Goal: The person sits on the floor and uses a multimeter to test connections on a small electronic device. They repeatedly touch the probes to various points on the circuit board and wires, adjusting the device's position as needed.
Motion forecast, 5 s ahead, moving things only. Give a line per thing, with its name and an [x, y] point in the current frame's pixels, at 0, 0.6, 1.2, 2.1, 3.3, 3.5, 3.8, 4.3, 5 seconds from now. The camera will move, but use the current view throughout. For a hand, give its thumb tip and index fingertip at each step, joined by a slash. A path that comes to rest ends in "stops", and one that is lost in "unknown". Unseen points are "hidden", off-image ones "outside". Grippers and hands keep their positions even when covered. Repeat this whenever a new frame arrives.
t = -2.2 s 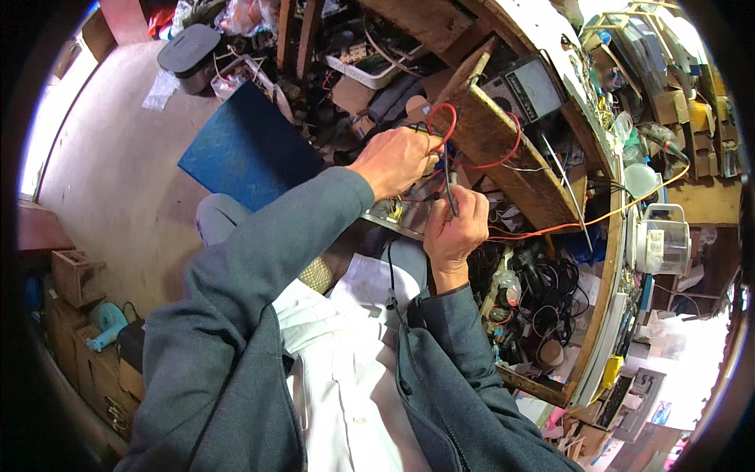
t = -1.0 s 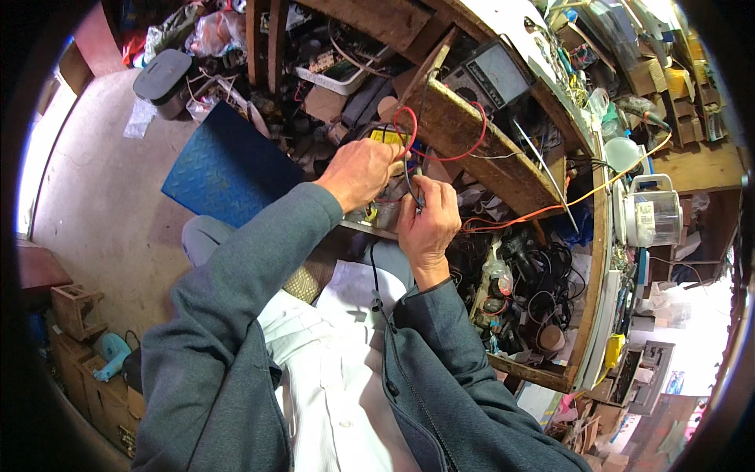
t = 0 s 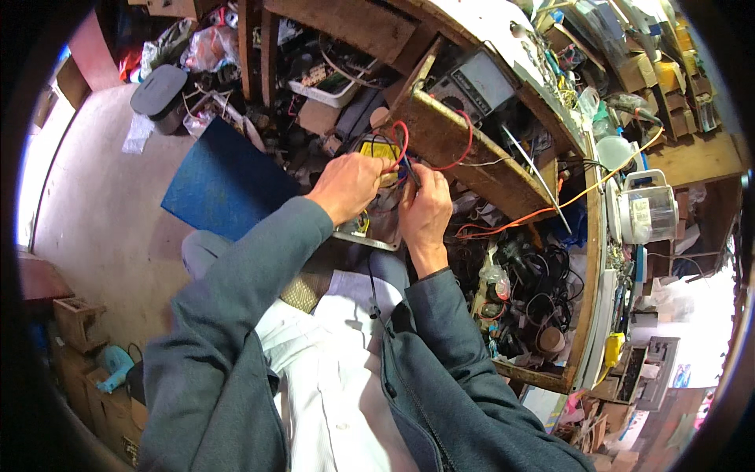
multimeter probe with red lead: [387, 171] [384, 172] [382, 172] [387, 166] [326, 216] [335, 223] [338, 226] [332, 227] [332, 230]
multimeter probe with black lead: [414, 177] [406, 177] [404, 177] [414, 173] [419, 213] [413, 218] [405, 220] [406, 220] [391, 219]
open electronic device with yellow battery: [377, 212] [377, 212] [377, 212] [377, 212] [377, 212] [377, 212] [377, 212] [377, 212] [367, 196]
left hand: [389, 173]/[386, 171] [381, 178]/[385, 168] [378, 178]/[385, 169] [385, 175]/[387, 165] [330, 220]/[332, 219] [336, 226]/[336, 224] [341, 229]/[342, 225] [336, 232]/[339, 227] [335, 235]/[339, 228]
right hand: [410, 182]/[417, 166] [407, 182]/[414, 167] [407, 184]/[412, 166] [412, 179]/[417, 165] [400, 206]/[408, 210] [392, 213]/[402, 218] [384, 218]/[395, 221] [386, 216]/[397, 218] [376, 218]/[386, 216]

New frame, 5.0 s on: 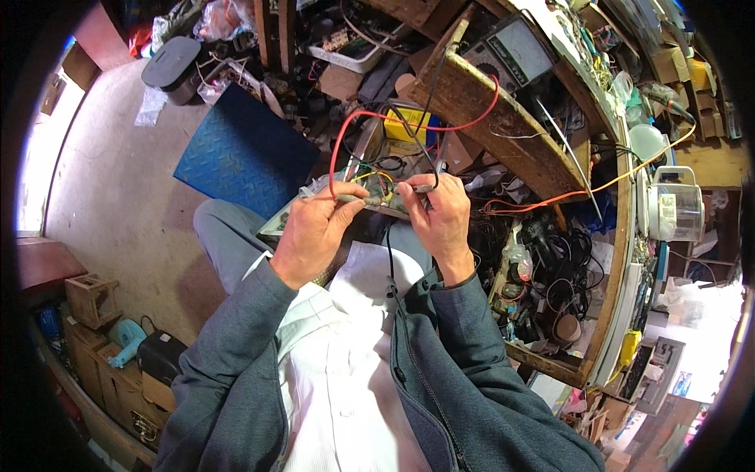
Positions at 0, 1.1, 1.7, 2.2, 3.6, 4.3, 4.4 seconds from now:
multimeter probe with black lead: [418, 190] [417, 191] [418, 196] [419, 198] [418, 198] [411, 204] [411, 204]

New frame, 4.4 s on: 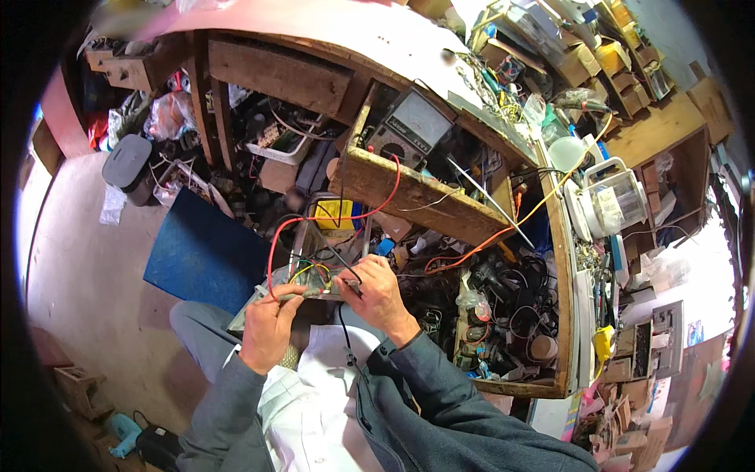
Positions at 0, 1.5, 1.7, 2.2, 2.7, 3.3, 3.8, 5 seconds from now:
multimeter probe with red lead: [291, 296] [306, 297] [306, 296] [308, 296] [304, 299] [301, 295] [304, 293] [299, 299]
left hand: [298, 299]/[301, 291] [311, 302]/[311, 293] [313, 301]/[312, 292] [316, 301]/[314, 292] [311, 304]/[311, 292] [312, 297]/[312, 289] [316, 297]/[316, 290] [310, 301]/[310, 293]

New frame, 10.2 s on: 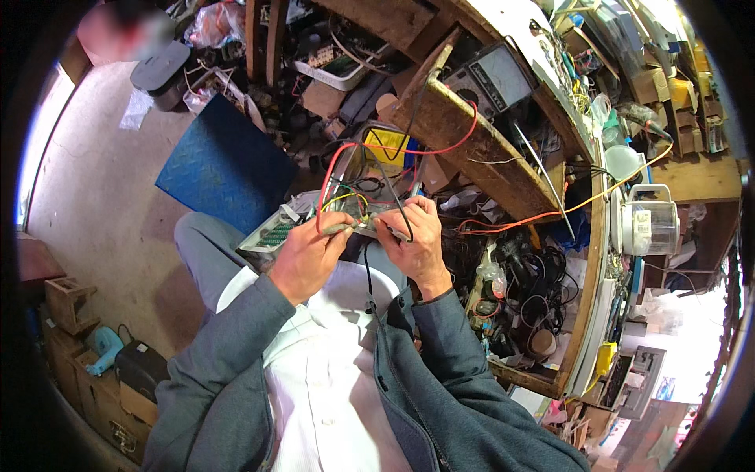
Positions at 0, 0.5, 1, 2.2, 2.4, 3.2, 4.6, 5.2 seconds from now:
multimeter probe with black lead: [395, 232] [396, 233] [396, 234] [435, 203] [449, 196] [437, 178] [368, 205] [361, 206]
right hand: [378, 222]/[385, 222] [381, 222]/[385, 221] [379, 221]/[385, 221] [414, 193]/[420, 195] [433, 184]/[435, 183] [415, 182]/[409, 178] [376, 203]/[373, 201] [373, 203]/[372, 201]

